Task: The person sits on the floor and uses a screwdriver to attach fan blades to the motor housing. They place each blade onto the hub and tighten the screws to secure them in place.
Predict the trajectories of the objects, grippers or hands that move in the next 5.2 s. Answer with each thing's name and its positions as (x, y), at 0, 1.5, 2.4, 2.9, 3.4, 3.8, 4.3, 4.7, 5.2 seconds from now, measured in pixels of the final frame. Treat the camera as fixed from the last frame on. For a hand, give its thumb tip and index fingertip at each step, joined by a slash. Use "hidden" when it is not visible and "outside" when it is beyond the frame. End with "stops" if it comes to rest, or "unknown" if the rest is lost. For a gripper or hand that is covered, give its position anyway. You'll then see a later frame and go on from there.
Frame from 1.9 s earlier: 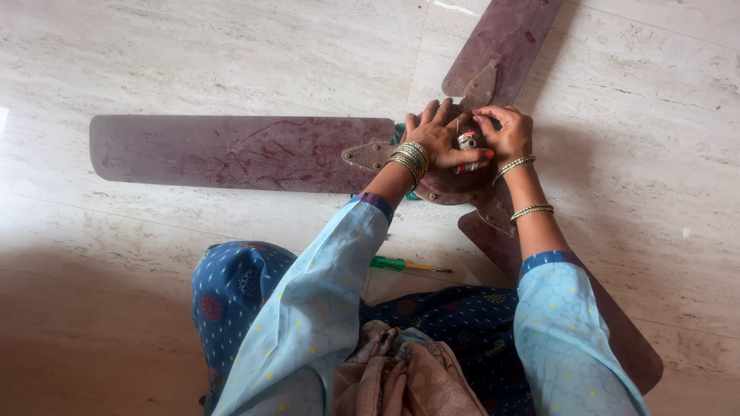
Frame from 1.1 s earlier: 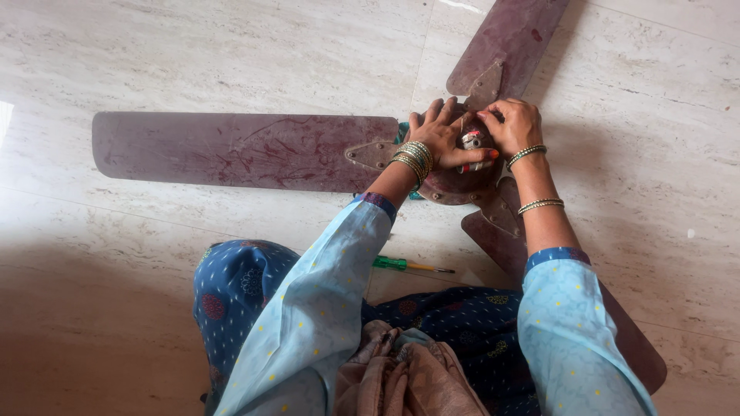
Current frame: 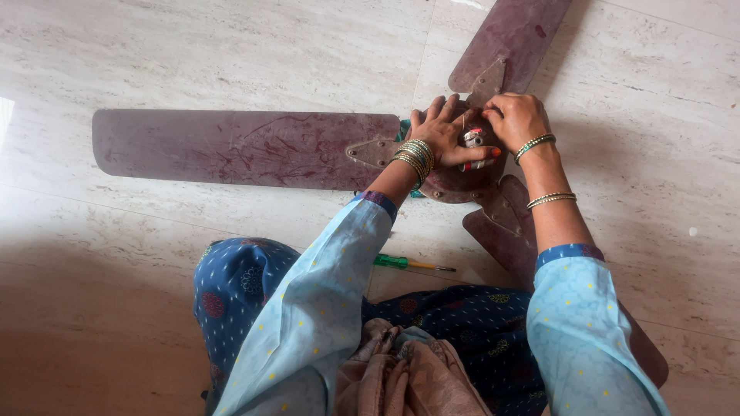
green-handled screwdriver: (410, 263) (410, 263) (410, 263) (410, 263) (410, 263) (404, 273) (578, 246) (559, 142) (548, 132)
left hand: (492, 160)/(475, 112) (492, 158)/(477, 108) (492, 157)/(474, 108) (489, 153)/(473, 103) (474, 164)/(461, 104) (363, 226)/(350, 198) (377, 211)/(364, 187) stops
right hand: (488, 110)/(489, 106) (491, 107)/(486, 102) (489, 111)/(500, 112) (525, 132)/(529, 118) (435, 242)/(434, 234) (392, 259)/(384, 244) (581, 191)/(655, 171) (569, 100)/(605, 72) (556, 94)/(584, 66)

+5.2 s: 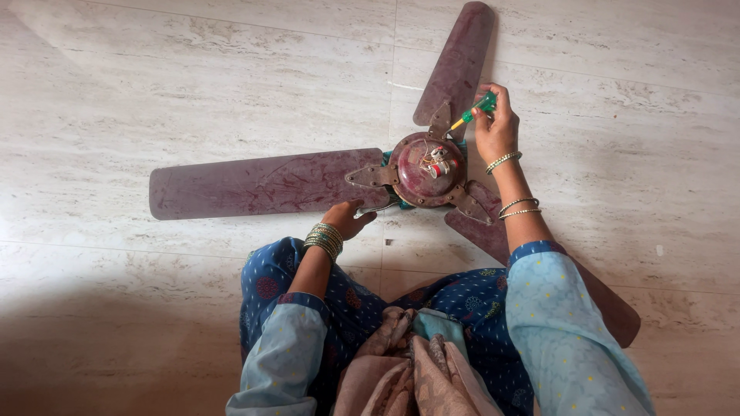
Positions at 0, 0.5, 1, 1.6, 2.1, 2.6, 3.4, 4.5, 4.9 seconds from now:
right hand: (475, 109)/(484, 89) (475, 110)/(483, 90) (474, 101)/(481, 78) (474, 99)/(473, 84) (483, 106)/(476, 98) (471, 103)/(469, 90) stops

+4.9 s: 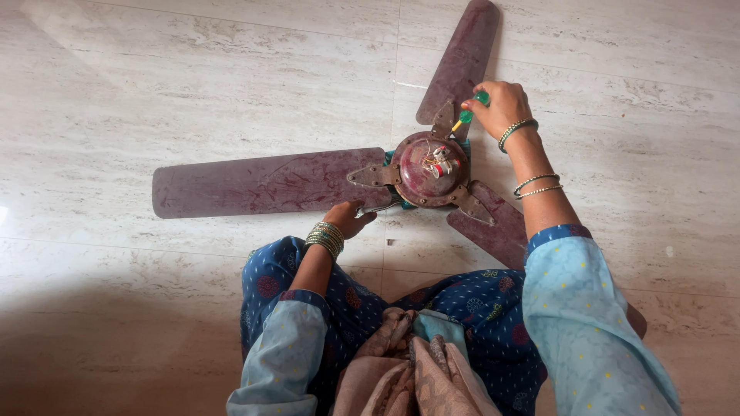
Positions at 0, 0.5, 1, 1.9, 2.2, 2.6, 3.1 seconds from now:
right hand: (469, 102)/(476, 92) (473, 97)/(482, 88) (475, 98)/(487, 91) (475, 102)/(487, 98) (479, 109)/(478, 101) (483, 116)/(479, 106) (465, 103)/(474, 103)

